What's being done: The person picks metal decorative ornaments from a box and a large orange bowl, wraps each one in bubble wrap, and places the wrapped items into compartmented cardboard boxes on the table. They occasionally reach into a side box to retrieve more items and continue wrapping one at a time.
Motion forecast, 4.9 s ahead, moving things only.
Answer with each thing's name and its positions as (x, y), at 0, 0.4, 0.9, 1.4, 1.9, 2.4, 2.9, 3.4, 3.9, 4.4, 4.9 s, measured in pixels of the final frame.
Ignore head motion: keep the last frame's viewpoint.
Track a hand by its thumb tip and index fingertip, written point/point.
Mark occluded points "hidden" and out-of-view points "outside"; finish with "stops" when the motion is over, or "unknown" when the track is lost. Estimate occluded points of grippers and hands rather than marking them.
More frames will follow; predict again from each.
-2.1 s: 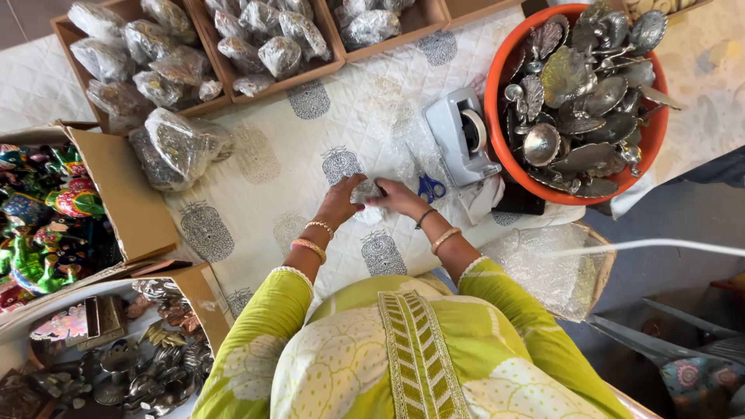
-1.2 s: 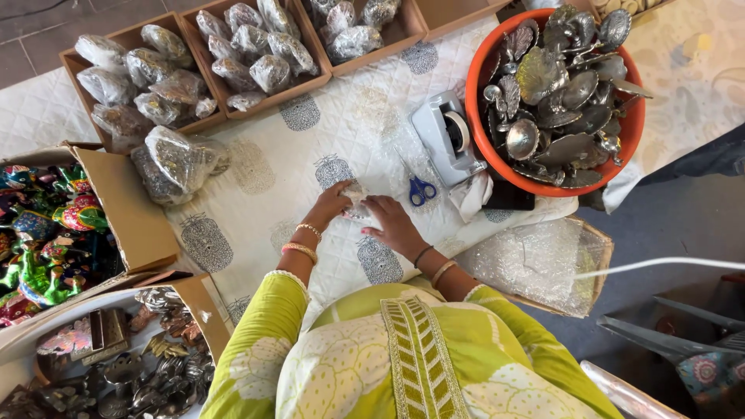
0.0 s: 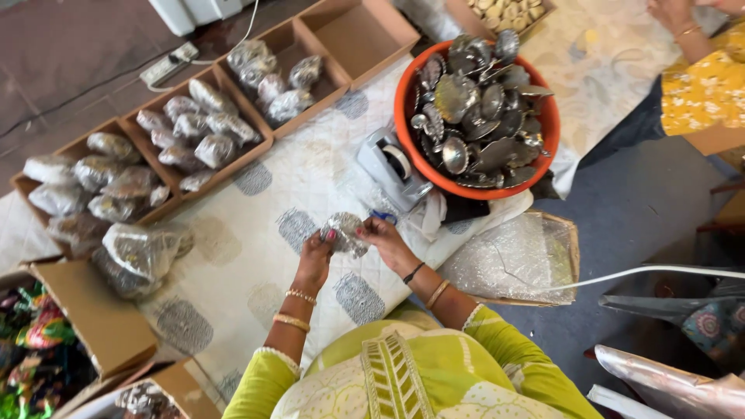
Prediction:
bubble-wrapped metal ornament: (346, 234) (361, 246) (366, 248) (368, 237) (310, 81) (309, 51) (305, 57) (298, 51) (303, 52) stops
left hand: (333, 235)/(333, 233) (346, 237)/(352, 232) (355, 235)/(356, 221) (351, 239)/(358, 226) (293, 98)/(290, 93) (302, 64)/(297, 56) (298, 73)/(292, 67) (286, 70)/(282, 53) (286, 67)/(288, 58) (296, 77)/(296, 66) (303, 79)/(296, 62)
right hand: (358, 231)/(360, 230) (373, 239)/(371, 234) (370, 237)/(365, 240) (362, 228)/(351, 234) (357, 264)/(357, 258) (350, 271)/(349, 264) (348, 268)/(349, 259) (349, 266)/(348, 257) (347, 271)/(346, 262) (349, 267)/(347, 258) (350, 263)/(349, 254)

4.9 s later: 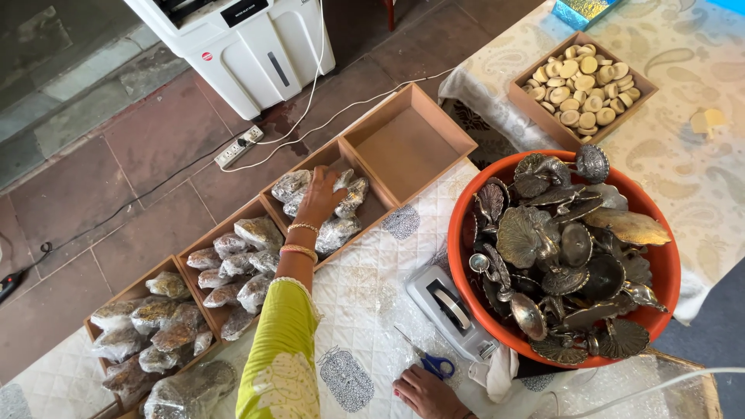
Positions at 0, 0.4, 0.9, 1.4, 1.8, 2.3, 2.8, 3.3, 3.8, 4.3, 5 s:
left hand: (344, 191)/(338, 174) (369, 215)/(352, 174) (350, 212)/(355, 175) (343, 172)/(341, 168) (337, 172)/(333, 172) (338, 189)/(330, 178) outside/(387, 412) outside outside outside outside
right hand: (398, 400)/(397, 387) (398, 399)/(397, 386) (399, 398)/(397, 386) (397, 396)/(397, 384) (399, 394)/(396, 383) (400, 389)/(399, 380) (404, 387)/(402, 379) (408, 385)/(405, 373) (437, 415)/(426, 394) stops

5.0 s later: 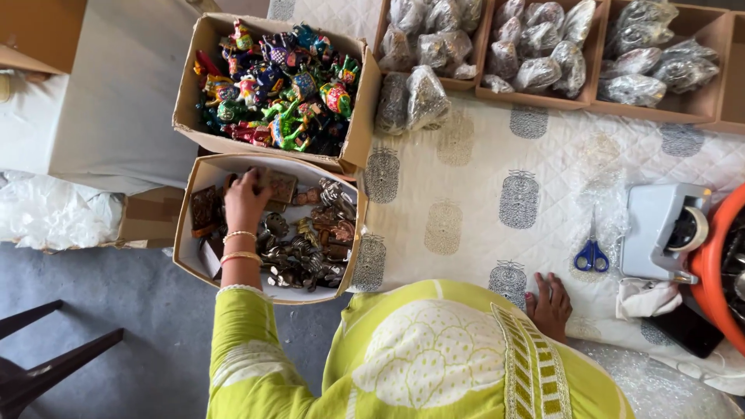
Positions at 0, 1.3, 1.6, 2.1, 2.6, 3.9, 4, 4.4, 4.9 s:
dark metal animal figurine: hidden hidden hidden hidden (462, 234) (522, 240) stops
clear bubble wrap sheet: (603, 200) (603, 200) (603, 200) (603, 200) (603, 200) (600, 234) (604, 230) (605, 230) (618, 229)
blue-handled scissors: (591, 251) (591, 251) (591, 251) (591, 251) (613, 263) (624, 271) (627, 271) (630, 262) hidden
left hand: (270, 190)/(253, 169) (295, 251)/(296, 240) (291, 243)/(295, 238) (283, 244)/(281, 238) (443, 242)/(452, 228) (580, 212)/(597, 212) (589, 202)/(602, 198) (587, 202)/(597, 197) (602, 223)/(624, 206)
right hand: (527, 292)/(537, 273) (532, 286)/(542, 269) (530, 282)/(540, 265) (545, 299)/(557, 281) (607, 271)/(622, 261) (610, 266)/(640, 253) (612, 265)/(644, 252) (617, 256)/(652, 241) (629, 255)/(650, 246)

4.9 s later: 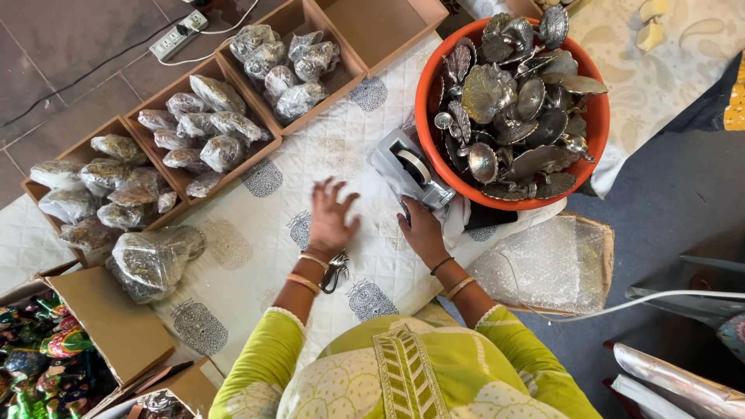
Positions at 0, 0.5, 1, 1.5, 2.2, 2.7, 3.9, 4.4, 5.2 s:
clear bubble wrap sheet: (370, 212) (365, 209) (332, 192) (316, 238) (323, 266) (318, 272) (320, 281) (327, 281) (325, 290)
left hand: (358, 217)/(357, 195) (335, 200)/(346, 192) (280, 187)/(293, 179) (284, 240)/(290, 249) (289, 263)/(291, 263) (285, 267)/(284, 269) (283, 266)/(280, 259) (286, 264)/(282, 269) (284, 280)/(286, 272)
right hand: (399, 215)/(404, 197) (397, 216)/(399, 191) (395, 216)/(396, 185) (356, 238)/(364, 194) (352, 235)/(354, 237) (355, 236)/(358, 242) (346, 275)/(336, 260) (358, 239)/(363, 249) (352, 243)/(353, 242)

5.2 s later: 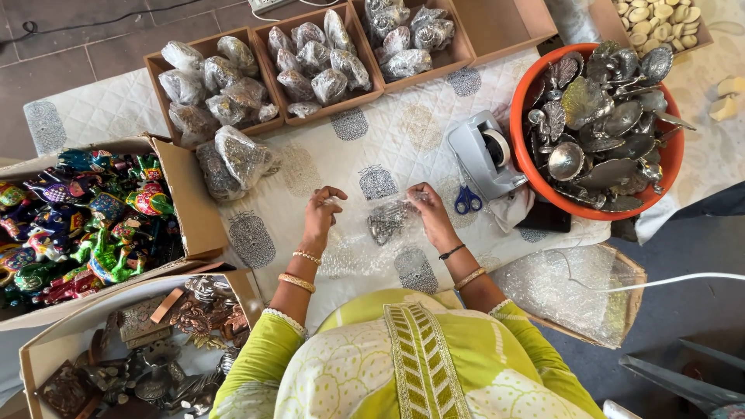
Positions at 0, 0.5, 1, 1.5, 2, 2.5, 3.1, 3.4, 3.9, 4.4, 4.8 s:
dark metal animal figurine: (387, 221) (387, 221) (387, 221) (387, 221) (387, 221) (387, 221) (387, 221) (387, 221) (387, 221) (390, 225) (438, 223)
clear bubble wrap sheet: (370, 230) (372, 220) (370, 223) (374, 217) (372, 214) (368, 209) (364, 202) (367, 198) (367, 191) (367, 201) (367, 201)
left hand: (338, 208)/(343, 201) (338, 194)/(336, 194) (337, 196)/(329, 196) (345, 201)/(343, 192) (338, 198)/(332, 190) (323, 187)/(316, 177) (323, 197)/(314, 184) (379, 220)/(369, 185) (385, 225)/(360, 184) (379, 221)/(363, 188) (377, 224)/(363, 188)
right hand: (407, 196)/(408, 195) (406, 192)/(404, 194) (403, 192)/(405, 199) (416, 179)/(410, 181) (407, 186)/(408, 181) (404, 184)/(405, 187) (399, 170)/(399, 173) (395, 171)/(402, 163) (406, 219)/(405, 202) (388, 238)/(399, 213) (448, 231)/(443, 219)

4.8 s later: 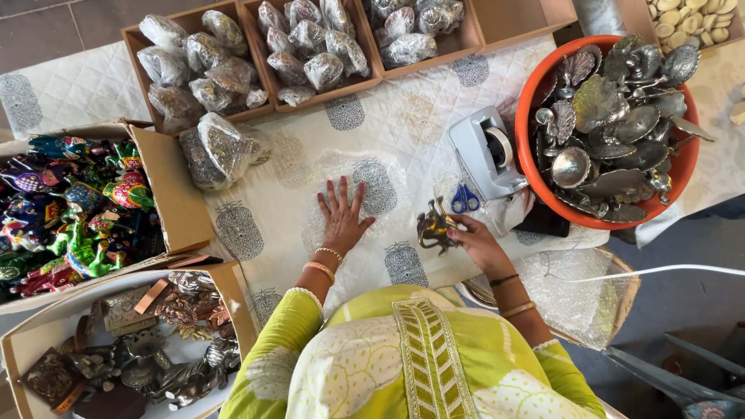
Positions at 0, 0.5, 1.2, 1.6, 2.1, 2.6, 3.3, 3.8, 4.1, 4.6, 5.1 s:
dark metal animal figurine: (438, 227) (377, 197) (370, 194) stops
white cloth: (509, 213) (509, 213) (523, 209) (510, 211) (522, 202) (539, 195) (382, 183) (405, 199) (372, 174) (389, 199) (444, 151)
left hand: (375, 220)/(361, 182) (372, 230)/(343, 179) (348, 203)/(346, 189) (348, 202)/(348, 193) (349, 204)/(349, 196) (349, 205)/(349, 198) (339, 212)/(339, 199) (345, 211)/(346, 203) stops
right hand: (447, 234)/(443, 220) (377, 201)/(367, 179) (503, 209)/(537, 197) (520, 203)/(527, 200) (550, 201)/(545, 190) (566, 195)/(556, 185) (360, 206)/(344, 189) (402, 215)/(399, 209) (353, 197)/(348, 186) (396, 212)/(389, 195) (438, 170)/(441, 140)

